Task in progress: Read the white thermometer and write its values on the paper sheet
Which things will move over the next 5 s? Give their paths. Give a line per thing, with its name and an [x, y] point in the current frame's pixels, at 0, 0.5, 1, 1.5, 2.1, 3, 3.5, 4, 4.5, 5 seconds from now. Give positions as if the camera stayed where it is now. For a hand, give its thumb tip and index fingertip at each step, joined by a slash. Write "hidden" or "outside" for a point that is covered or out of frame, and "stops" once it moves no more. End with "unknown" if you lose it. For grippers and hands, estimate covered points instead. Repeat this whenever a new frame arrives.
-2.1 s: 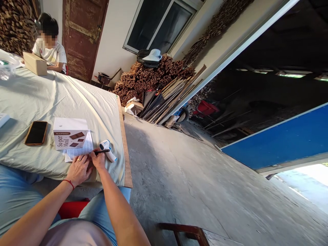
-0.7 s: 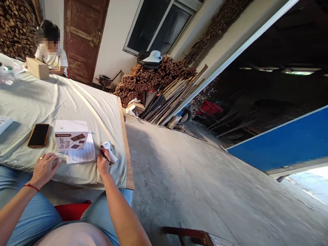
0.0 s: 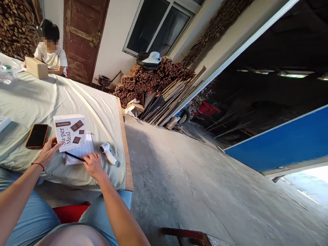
white infrared thermometer: [108, 152] [102, 150] [79, 151] [79, 151] [82, 153] [111, 155] stops
black pen: [75, 156] [72, 158] [72, 158] [72, 158] [72, 158] [81, 161] [87, 162] [107, 156] stops
Super Meal box: [70, 132] [71, 134] [71, 134] [71, 134] [71, 133] [76, 140] stops
left hand: [62, 142]/[60, 139] [59, 142]/[61, 143] [58, 143]/[61, 144] [58, 143]/[60, 143] [65, 147]/[60, 141] [66, 158]/[57, 146] [88, 173]/[92, 164] [99, 173]/[98, 163] stops
right hand: [85, 160]/[84, 157] [99, 152]/[101, 153] [77, 152]/[77, 158] [77, 152]/[76, 158] [82, 152]/[80, 156] [91, 164]/[90, 165] [96, 166]/[94, 166] [98, 154]/[97, 155] stops

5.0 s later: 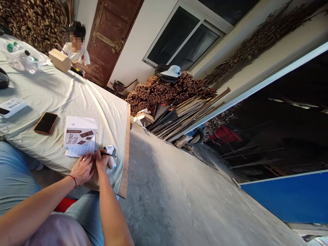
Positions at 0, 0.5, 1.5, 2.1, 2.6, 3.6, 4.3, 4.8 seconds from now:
left hand: [94, 168]/[96, 158] [94, 168]/[96, 158] [94, 168]/[96, 159] [94, 168]/[95, 158] [94, 168]/[96, 159] [94, 168]/[96, 158] [94, 168]/[97, 158] [75, 160]/[75, 158]

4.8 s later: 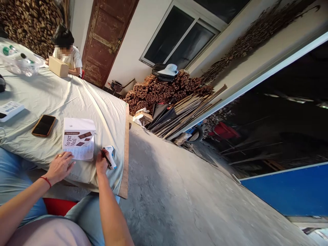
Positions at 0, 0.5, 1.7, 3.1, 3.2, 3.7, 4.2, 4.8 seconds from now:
white infrared thermometer: [110, 155] [110, 155] [80, 152] [106, 152] [108, 152] stops
black pen: [107, 159] [80, 153] [73, 154] [73, 154] [73, 154] [78, 155] [105, 155] [97, 154]
left hand: [74, 162]/[74, 160] [70, 144]/[67, 134] [66, 138]/[65, 138] [70, 141]/[66, 138] [70, 142]/[66, 137] [69, 141]/[62, 133] [89, 169]/[92, 161] [89, 170]/[91, 162]
right hand: [101, 152]/[101, 151] [88, 156]/[85, 152] [80, 153]/[78, 155] [104, 154]/[110, 153] [106, 155]/[111, 153] [91, 160]/[89, 161] [98, 151]/[98, 151] [92, 154]/[91, 155]

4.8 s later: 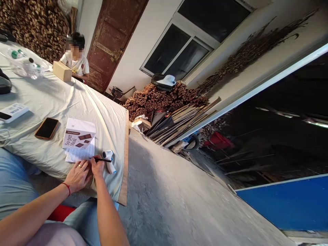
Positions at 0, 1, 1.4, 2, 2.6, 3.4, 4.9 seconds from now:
left hand: [90, 174]/[92, 167] [91, 174]/[92, 165] [90, 174]/[93, 166] [90, 174]/[93, 166] [90, 174]/[93, 166] [90, 174]/[94, 165] [75, 158]/[74, 160]
right hand: [94, 158]/[93, 159] [93, 158]/[92, 159] [93, 158]/[92, 159] [100, 157]/[98, 158] [96, 158]/[95, 159] [94, 158]/[93, 159] [100, 157]/[99, 156]

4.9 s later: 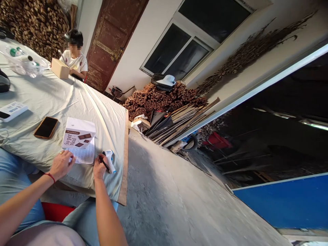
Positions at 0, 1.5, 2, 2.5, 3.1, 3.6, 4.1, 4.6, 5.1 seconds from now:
white infrared thermometer: [109, 159] [90, 153] [85, 153] [80, 153] [89, 154] [109, 157] [109, 160] stops
black pen: [104, 163] [71, 153] [71, 153] [71, 153] [71, 153] [71, 153] [100, 149] [104, 160] [103, 160]
left hand: [74, 158]/[73, 160] [66, 138]/[66, 138] [66, 138]/[67, 139] [72, 143]/[67, 137] [71, 145]/[65, 134] [68, 143]/[64, 135] [83, 166]/[86, 160] [92, 175]/[94, 166] [92, 175]/[95, 166]
right hand: [100, 157]/[98, 156] [88, 160]/[85, 159] unknown

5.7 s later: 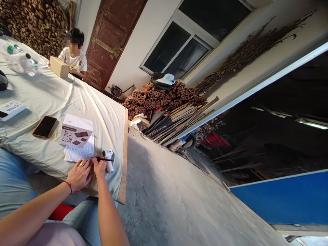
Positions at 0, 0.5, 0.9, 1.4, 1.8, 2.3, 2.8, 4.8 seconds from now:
black pen: [103, 159] [102, 159] [103, 159] [102, 159] [103, 159] [102, 159] [103, 160] [84, 151]
left hand: [91, 174]/[94, 164] [91, 174]/[94, 164] [91, 174]/[94, 164] [91, 174]/[93, 164] [91, 174]/[94, 164] [91, 174]/[94, 164] [91, 174]/[94, 164] [69, 138]/[65, 134]
right hand: [95, 158]/[94, 159] [95, 158]/[94, 159] [95, 158]/[95, 159] [95, 158]/[95, 159] [96, 158]/[95, 159] [96, 158]/[95, 159] [96, 158]/[96, 159] [106, 162]/[109, 162]

